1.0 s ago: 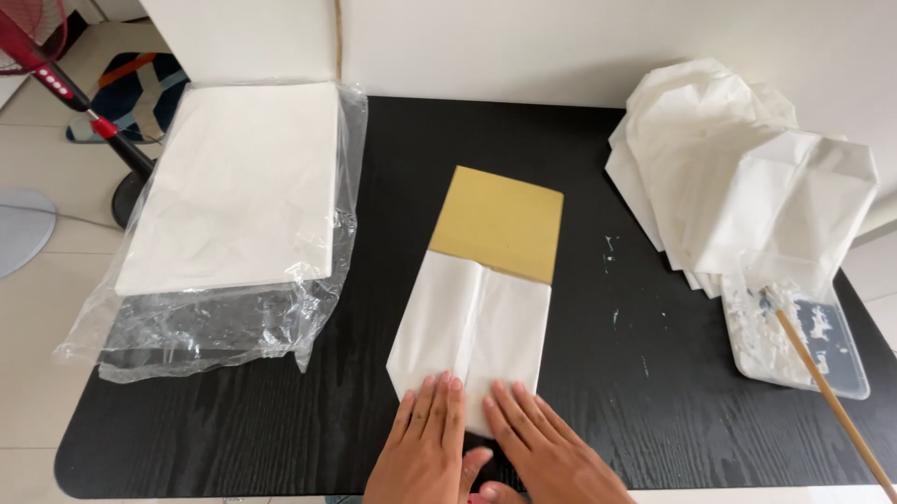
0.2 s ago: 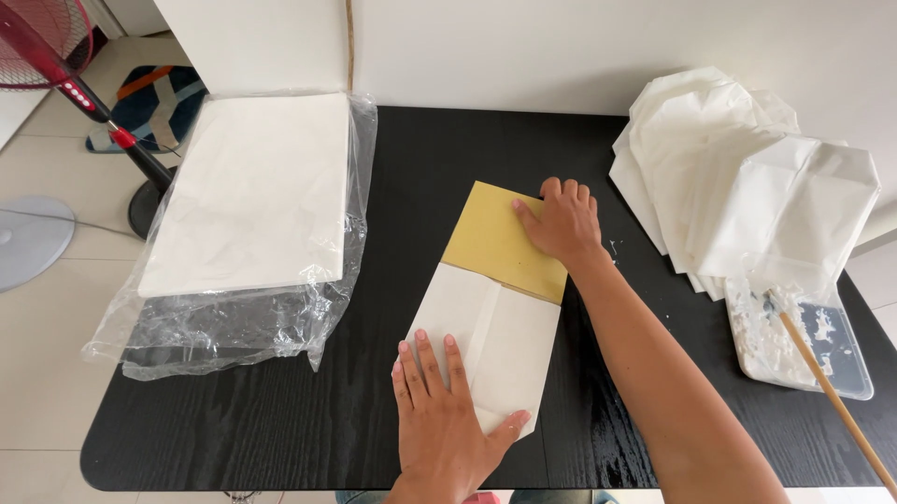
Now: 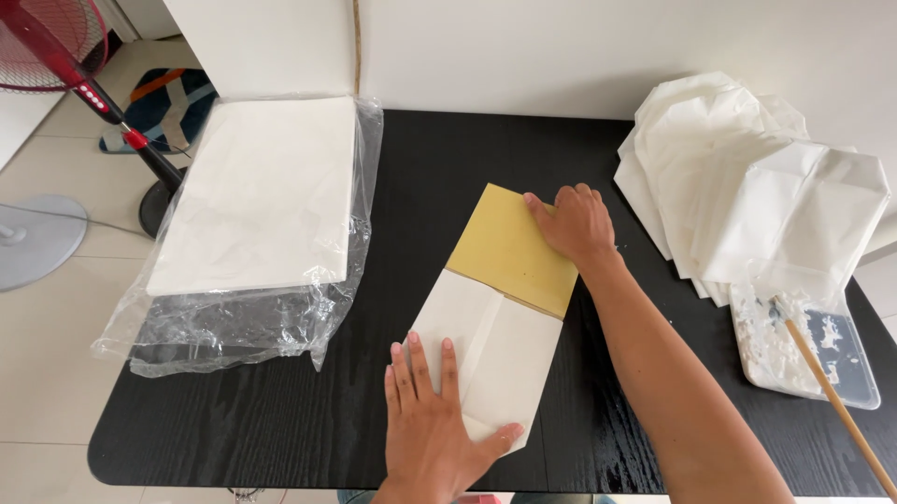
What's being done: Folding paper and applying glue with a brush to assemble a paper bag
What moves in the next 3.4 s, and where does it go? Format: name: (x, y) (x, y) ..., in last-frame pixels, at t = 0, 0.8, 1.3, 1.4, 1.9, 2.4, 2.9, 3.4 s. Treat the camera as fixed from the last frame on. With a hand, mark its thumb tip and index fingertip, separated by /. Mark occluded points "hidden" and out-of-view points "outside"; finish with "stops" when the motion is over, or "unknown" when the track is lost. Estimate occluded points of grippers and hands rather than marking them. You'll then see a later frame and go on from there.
yellow cardboard template: (507, 266) (482, 330) (487, 328) (487, 326) (496, 312) (503, 251) (542, 233) (542, 271)
folded white paper bag: (484, 357) (457, 409) (478, 418) (478, 416) (439, 385) (401, 250) (438, 245) (465, 291)
left hand: (521, 423)/(442, 341) (493, 424)/(369, 350) (489, 410)/(462, 276) (490, 408)/(464, 276) (470, 343)/(439, 248) (476, 275)/(425, 214) (435, 242)/(451, 258) (481, 308)/(470, 336)
right hand: (531, 194)/(561, 218) (486, 346)/(490, 299) (500, 332)/(495, 293) (501, 312)/(502, 278) (511, 267)/(548, 247) (606, 215)/(619, 256) (650, 197)/(648, 242) (631, 203)/(635, 247)

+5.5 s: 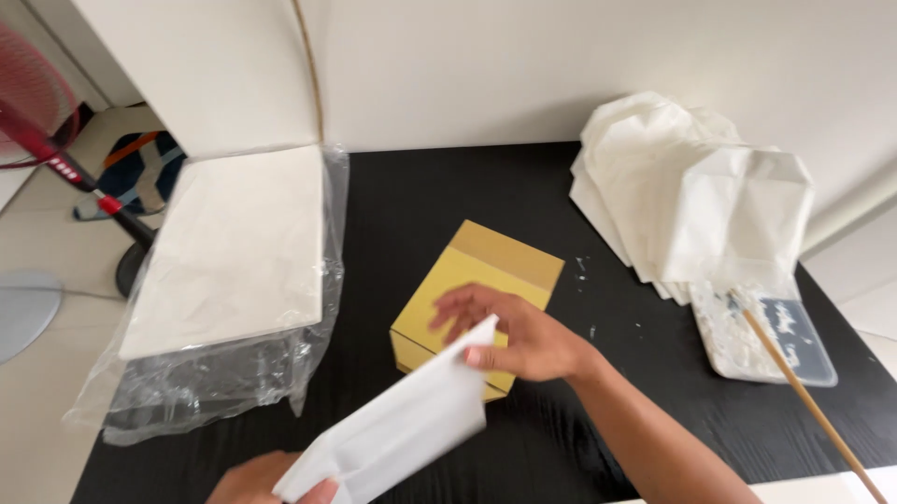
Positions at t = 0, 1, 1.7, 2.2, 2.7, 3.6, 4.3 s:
yellow cardboard template: (474, 287) (474, 287) (474, 287) (474, 287) (474, 287) (469, 319) (435, 354)
folded white paper bag: (399, 424) (684, 190) (724, 185) (738, 219) stops
left hand: (336, 481)/(331, 476) (658, 191)/(651, 201) (684, 189)/(671, 190) (733, 322)/(711, 270) (602, 481)/(589, 434) (460, 412)/(441, 356) (424, 447)/(410, 406)
right hand: (464, 355)/(435, 308) (580, 456)/(633, 396) (594, 448)/(636, 396) (580, 452)/(630, 402) unknown

